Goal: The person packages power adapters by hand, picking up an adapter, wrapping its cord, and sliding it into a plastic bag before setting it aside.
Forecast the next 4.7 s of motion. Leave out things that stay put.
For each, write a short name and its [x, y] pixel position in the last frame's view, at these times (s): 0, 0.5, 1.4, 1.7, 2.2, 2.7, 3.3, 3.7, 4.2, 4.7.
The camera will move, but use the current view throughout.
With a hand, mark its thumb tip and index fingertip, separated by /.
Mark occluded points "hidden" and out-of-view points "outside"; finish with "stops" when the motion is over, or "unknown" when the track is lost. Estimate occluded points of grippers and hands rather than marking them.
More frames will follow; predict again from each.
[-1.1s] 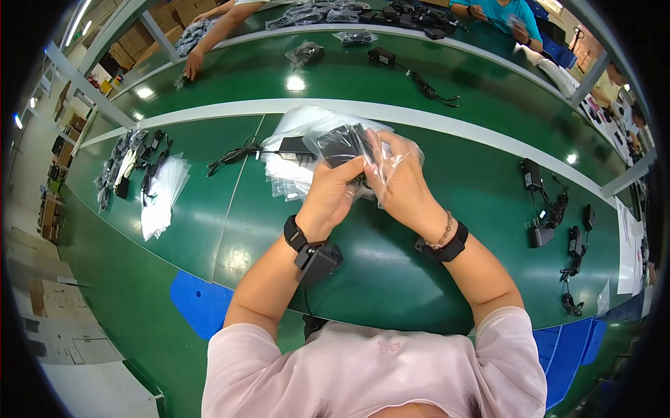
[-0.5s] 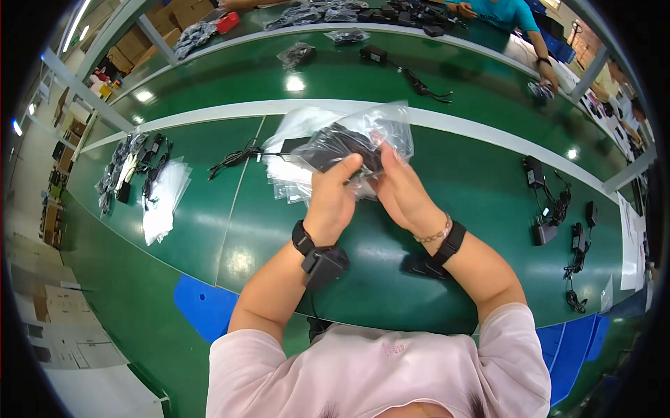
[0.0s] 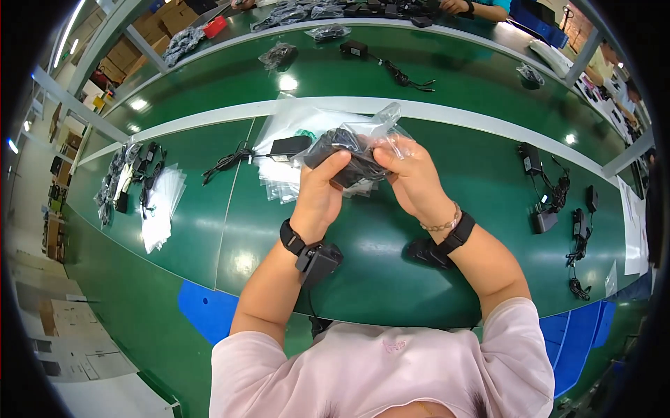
black power adapter in clear plastic bag: [350, 157] [352, 156] [366, 165] [373, 157] [365, 175] [372, 159] [379, 160] [368, 160] [364, 165] [402, 74]
left hand: [346, 154]/[347, 137] [348, 159]/[351, 139] [345, 157]/[355, 154] [357, 168]/[352, 142] [343, 154]/[341, 159] [351, 160]/[340, 148] [363, 173]/[349, 166] [347, 159]/[339, 174] [341, 147]/[341, 140] [329, 161]/[337, 161]
right hand: [381, 146]/[368, 138] [383, 144]/[367, 131] [383, 150]/[372, 138] [388, 146]/[377, 136] [375, 148]/[362, 152] [389, 139]/[371, 140] [395, 132]/[375, 140] [390, 136]/[372, 132] [385, 146]/[372, 131] [403, 68]/[395, 64]

